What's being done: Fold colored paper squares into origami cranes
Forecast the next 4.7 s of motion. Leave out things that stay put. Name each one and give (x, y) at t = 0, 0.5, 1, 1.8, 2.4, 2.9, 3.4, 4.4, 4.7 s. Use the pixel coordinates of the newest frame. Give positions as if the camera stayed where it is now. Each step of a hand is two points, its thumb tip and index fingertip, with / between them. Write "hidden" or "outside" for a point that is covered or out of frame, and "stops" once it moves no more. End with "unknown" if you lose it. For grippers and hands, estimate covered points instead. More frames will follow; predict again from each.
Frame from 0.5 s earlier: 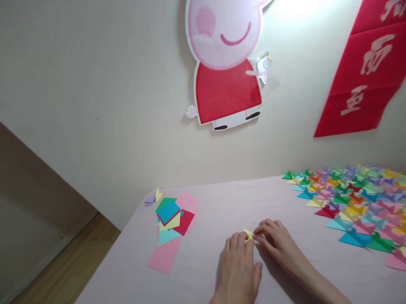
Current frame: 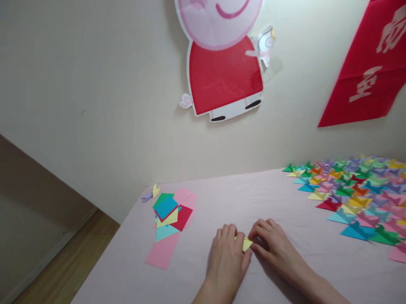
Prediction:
left hand: (248, 249)/(247, 241) (243, 249)/(246, 251) (236, 240)/(239, 242) (235, 239)/(236, 240) (236, 239)/(237, 238) (235, 239)/(237, 237) (231, 245)/(238, 240) (231, 249)/(239, 241) (233, 250)/(239, 241)
right hand: (254, 242)/(250, 243) (253, 244)/(251, 247) (248, 236)/(250, 244) (249, 236)/(250, 242) (246, 240)/(245, 241) (250, 235)/(245, 240) (254, 238)/(245, 239) (247, 244)/(243, 240) (253, 239)/(244, 238)

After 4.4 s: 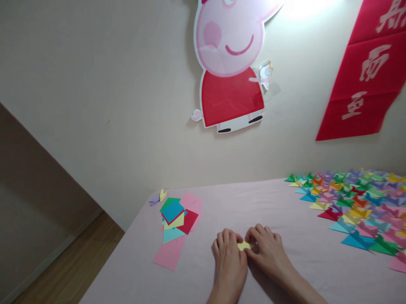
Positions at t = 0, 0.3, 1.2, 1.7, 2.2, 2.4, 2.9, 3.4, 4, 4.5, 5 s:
pale yellow folded origami paper: (244, 246) (244, 247) (245, 235) (246, 234) (251, 238) (248, 235) (247, 237) (248, 242) (250, 241) (252, 240) (250, 238)
left hand: (236, 253)/(243, 245) (237, 254)/(243, 245) (243, 231)/(243, 234) (243, 233)/(242, 231) (246, 236)/(247, 237) (242, 234)/(243, 235) (239, 235)/(244, 229) (241, 236)/(248, 237) (243, 242)/(250, 242) (247, 236)/(249, 239) (246, 234)/(248, 235)
right hand: (251, 248)/(247, 245) (257, 245)/(248, 243) (247, 231)/(249, 240) (249, 232)/(249, 239) (250, 232)/(252, 238) (252, 232)/(255, 238) (251, 233)/(248, 229) (253, 234)/(253, 237) (255, 237)/(254, 243) (257, 235)/(255, 240) (255, 232)/(253, 235)

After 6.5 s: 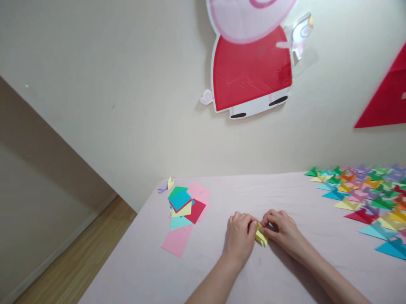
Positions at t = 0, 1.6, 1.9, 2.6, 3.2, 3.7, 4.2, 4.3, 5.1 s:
pale yellow folded origami paper: (261, 236) (263, 229) (263, 227) (261, 227) (262, 230) (259, 224) (261, 230) (261, 230) (263, 227)
left hand: (255, 224)/(261, 229) (268, 229)/(266, 225) (266, 221)/(264, 223) (266, 218)/(264, 223) (264, 220)/(264, 225) (265, 245)/(265, 226) (256, 252)/(256, 232) (255, 250)/(257, 232) (251, 248)/(253, 230)
right hand: (261, 229)/(262, 233) (263, 221)/(260, 228) (263, 221)/(260, 224) (267, 214)/(270, 227) (264, 217)/(269, 225) (270, 219)/(270, 220) (275, 219)/(270, 212) (272, 219)/(269, 212) (279, 217)/(270, 206)

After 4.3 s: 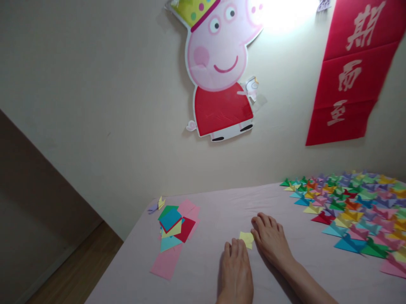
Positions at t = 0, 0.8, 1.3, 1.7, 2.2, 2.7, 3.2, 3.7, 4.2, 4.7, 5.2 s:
pale yellow folded origami paper: (247, 240) (248, 236) (251, 236) (249, 238) (251, 237) (252, 249) (249, 248) stops
left hand: (243, 261)/(243, 243) (239, 259)/(240, 241) (246, 251)/(249, 237) (249, 247)/(248, 234) (244, 238)/(249, 241) (245, 254)/(252, 246) (248, 259)/(252, 256) (244, 252)/(247, 255) (245, 246)/(246, 246) (247, 243)/(249, 246) (243, 241)/(247, 244)
right hand: (255, 228)/(253, 221) (261, 226)/(253, 216) (265, 223)/(255, 218) (254, 230)/(250, 234) (251, 224)/(247, 223) (253, 234)/(249, 234) (256, 251)/(255, 256) (257, 255)/(252, 252) (250, 242)/(252, 249) (253, 240)/(256, 245) (248, 239)/(252, 243)

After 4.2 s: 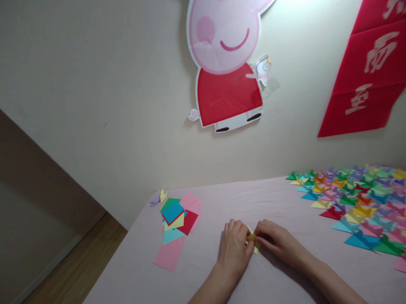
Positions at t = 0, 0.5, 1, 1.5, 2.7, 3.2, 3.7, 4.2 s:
left hand: (249, 240)/(250, 240) (251, 237)/(254, 240) (247, 235)/(251, 238) (248, 230)/(251, 236) (250, 229)/(251, 234) (252, 241)/(250, 233) (249, 242)/(251, 232) (249, 244)/(249, 235)
right hand: (255, 237)/(257, 243) (258, 234)/(261, 240) (253, 234)/(257, 237) (252, 232)/(256, 238) (251, 232)/(254, 236) (253, 233)/(253, 236) (252, 233)/(254, 237) (254, 234)/(251, 236)

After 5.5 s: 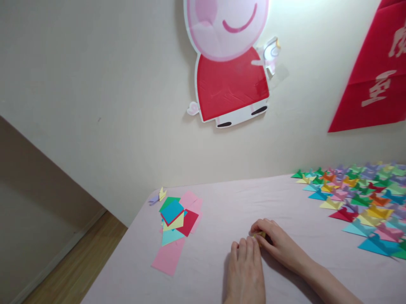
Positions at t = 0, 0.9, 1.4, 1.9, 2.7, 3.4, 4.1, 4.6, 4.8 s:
left hand: (255, 264)/(255, 241) (260, 268)/(258, 243) (261, 268)/(258, 241) (253, 272)/(250, 246) (257, 265)/(256, 241) (256, 258)/(256, 237) (241, 265)/(244, 245) (260, 269)/(259, 245) (258, 265)/(257, 243)
right hand: (258, 235)/(253, 237) (257, 230)/(258, 236) (258, 231)/(260, 237) (259, 230)/(260, 234) (258, 228)/(259, 233) (265, 223)/(264, 227) (261, 228)/(256, 216) (268, 225)/(260, 213) (272, 222)/(261, 215)

